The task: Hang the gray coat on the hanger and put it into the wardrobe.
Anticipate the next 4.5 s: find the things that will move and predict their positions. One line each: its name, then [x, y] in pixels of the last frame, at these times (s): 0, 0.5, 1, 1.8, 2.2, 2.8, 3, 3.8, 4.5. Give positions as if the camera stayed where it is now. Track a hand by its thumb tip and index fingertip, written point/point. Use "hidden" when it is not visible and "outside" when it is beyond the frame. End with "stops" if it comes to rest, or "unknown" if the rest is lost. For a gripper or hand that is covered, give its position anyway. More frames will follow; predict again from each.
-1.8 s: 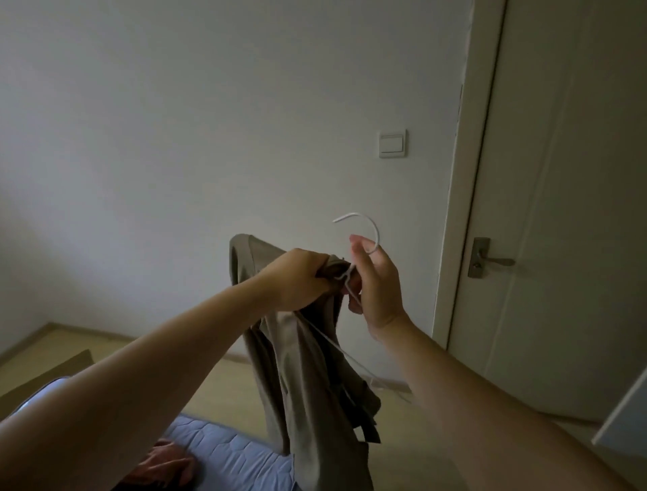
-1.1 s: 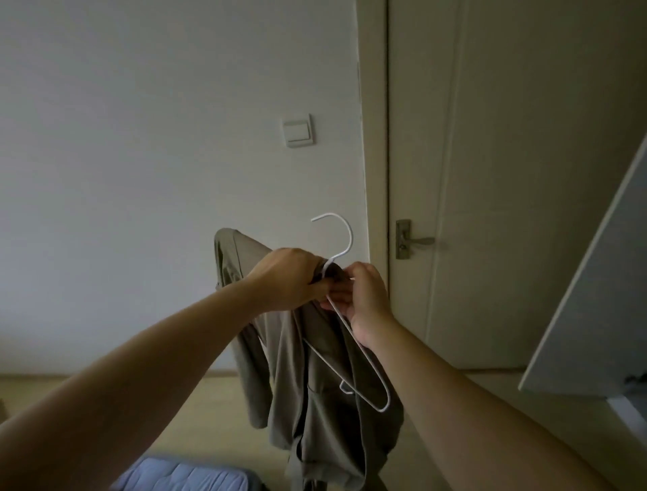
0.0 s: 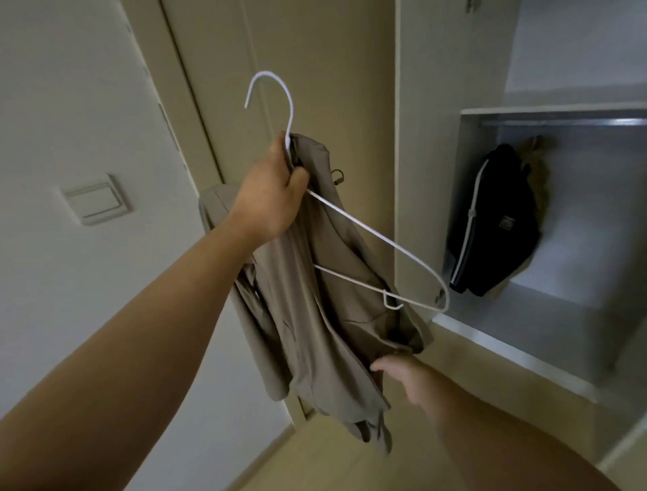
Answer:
gray zip-up coat: [318, 304] [349, 314] [405, 307] [451, 240] [481, 214] [573, 201] [599, 208] [607, 195] [624, 222]
white wire hanger: [313, 208] [350, 200] [365, 218] [436, 197] [493, 195] [612, 182] [628, 185] outside outside
left hand: [300, 166]/[302, 157] [334, 162]/[335, 154] [357, 182]/[353, 178] [435, 169]/[431, 166] [492, 155]/[490, 155] [615, 145]/[621, 144] [631, 150]/[644, 146] outside [646, 162]/outside
right hand: [373, 363]/[386, 357] [421, 339]/[411, 343] [518, 226]/[518, 230] [560, 184]/[559, 183] [593, 160]/[601, 158] [626, 133]/[644, 147] [632, 164]/outside outside outside

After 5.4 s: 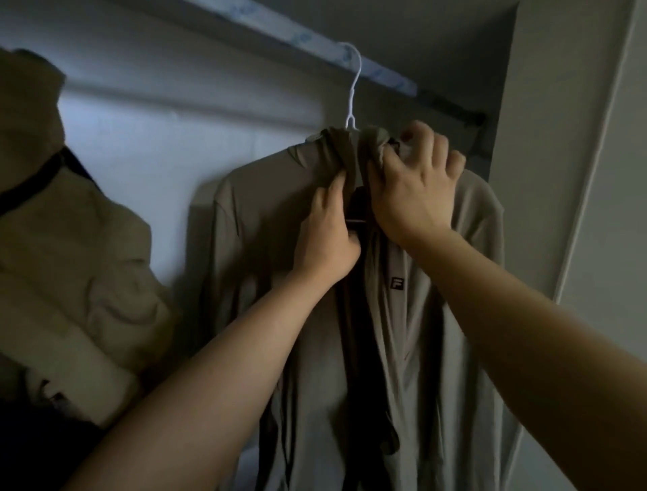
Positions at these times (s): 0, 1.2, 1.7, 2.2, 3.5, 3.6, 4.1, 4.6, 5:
gray zip-up coat: [359, 319] [320, 276] [316, 304] [324, 326] [324, 336] [324, 337] [327, 336] [331, 339] [331, 340]
white wire hanger: [351, 137] [349, 205] hidden hidden hidden hidden hidden hidden hidden
left hand: [351, 228]/[342, 169] [314, 433]/[320, 420] [363, 463]/[342, 436] [345, 421]/[344, 423] outside outside outside outside outside
right hand: [373, 169]/[382, 153] [362, 426]/[366, 428] outside outside outside outside outside outside outside

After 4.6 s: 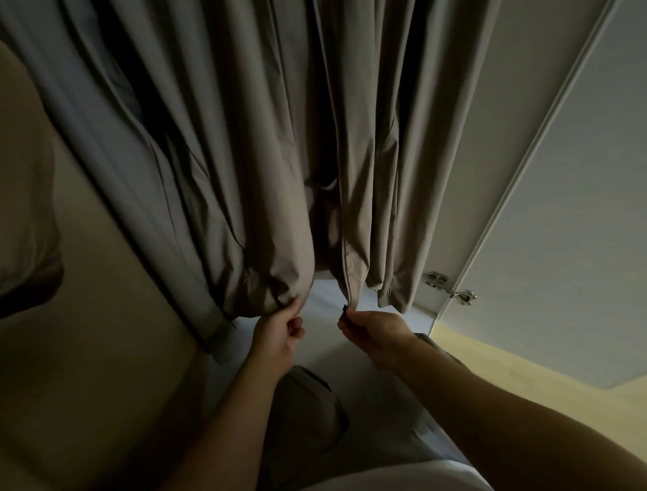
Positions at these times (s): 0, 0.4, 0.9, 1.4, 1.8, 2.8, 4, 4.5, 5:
gray zip-up coat: [288, 127] [288, 126] [294, 132] [295, 136] [296, 137] [296, 138] [295, 142] stops
left hand: [300, 307]/[300, 301] [319, 306]/[299, 294] [317, 300]/[313, 297] [316, 287]/[301, 287] [316, 285]/[299, 296] [314, 286]/[293, 284] [323, 297]/[305, 282] [323, 301]/[313, 299] [325, 297]/[315, 292]
right hand: [346, 314]/[346, 317] [344, 311]/[342, 313] [341, 310]/[336, 307] [338, 306]/[334, 307] [334, 307]/[331, 309] [333, 305]/[330, 308] [331, 307]/[337, 306] [332, 308]/[334, 305] [328, 318]/[326, 291]

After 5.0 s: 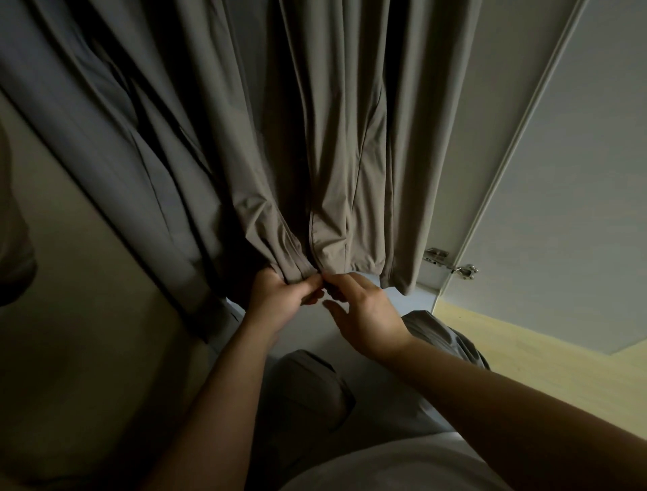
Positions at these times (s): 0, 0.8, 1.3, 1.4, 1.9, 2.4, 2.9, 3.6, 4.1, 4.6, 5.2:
gray zip-up coat: [283, 121] [283, 123] [280, 125] [282, 127] [280, 124] [281, 122] [282, 111] [272, 58] [264, 37] outside outside
left hand: [323, 279]/[312, 275] [315, 279]/[314, 278] [310, 306]/[308, 311] [312, 309]/[308, 316] [312, 306]/[305, 287] [305, 298]/[296, 284] [282, 271]/[245, 277] [293, 251]/[280, 253] [291, 189]/[273, 199] [278, 93]/[253, 111] [262, 10]/[233, 35]
right hand: [327, 300]/[323, 273] [330, 285]/[329, 279] [322, 301]/[322, 297] [322, 305]/[320, 301] [316, 307]/[310, 296] [317, 302]/[309, 294] [309, 244]/[300, 238] [296, 191]/[294, 194] [292, 114]/[287, 114] [272, 49]/[266, 49] outside

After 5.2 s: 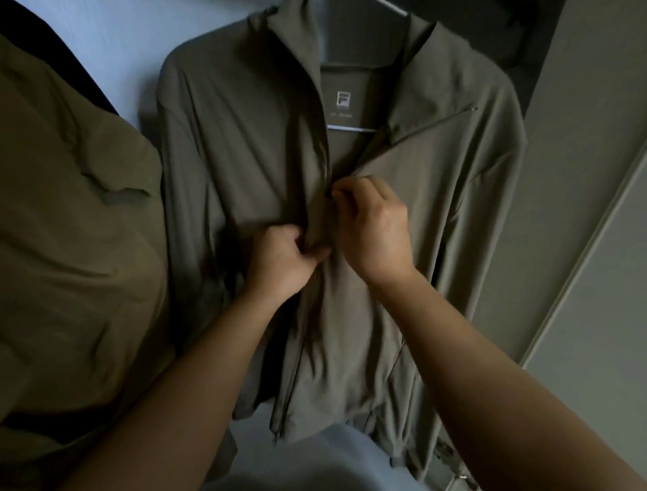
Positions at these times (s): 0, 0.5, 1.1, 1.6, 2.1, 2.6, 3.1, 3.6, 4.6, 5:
gray zip-up coat: [334, 233] [343, 234] [373, 251] [357, 232] [364, 205] [371, 215] [352, 218] [343, 229] [348, 218] [350, 210]
left hand: [330, 247]/[308, 256] [338, 183]/[322, 194] [348, 171]/[336, 176] outside/[262, 25] outside outside/[319, 2] outside [171, 3]/[177, 52] outside outside
right hand: [345, 190]/[340, 187] [354, 129]/[349, 125] [402, 42]/[391, 47] [446, 5]/[441, 56] outside [429, 7]/[424, 24] outside/[409, 51] [460, 28]/[443, 82] [379, 11]/[379, 29] outside

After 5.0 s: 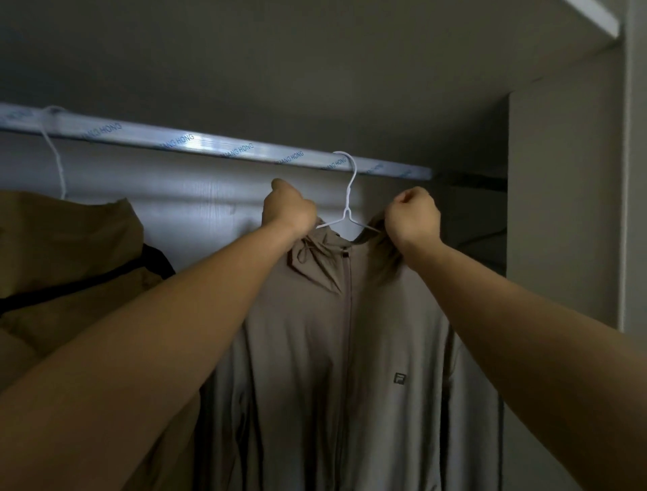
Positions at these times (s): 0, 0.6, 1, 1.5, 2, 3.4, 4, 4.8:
gray zip-up coat: [349, 364] [350, 359] [348, 357] [349, 350] [349, 364] [345, 379] [320, 391] [271, 431]
white wire hanger: [348, 223] [348, 223] [348, 223] [348, 223] [348, 223] [348, 223] [312, 220] [245, 224]
left hand: [299, 201]/[295, 198] [283, 218]/[279, 219] [282, 207]/[284, 219] [293, 231]/[277, 227] [266, 213]/[269, 229] [264, 218]/[266, 219] [315, 199]/[308, 223] [236, 202]/[242, 222]
right hand: [399, 201]/[394, 201] [413, 196]/[422, 188] [399, 192]/[415, 183] [416, 214]/[427, 202] [424, 206]/[422, 221] [421, 230]/[425, 239] [361, 248]/[362, 254] [275, 262]/[265, 269]

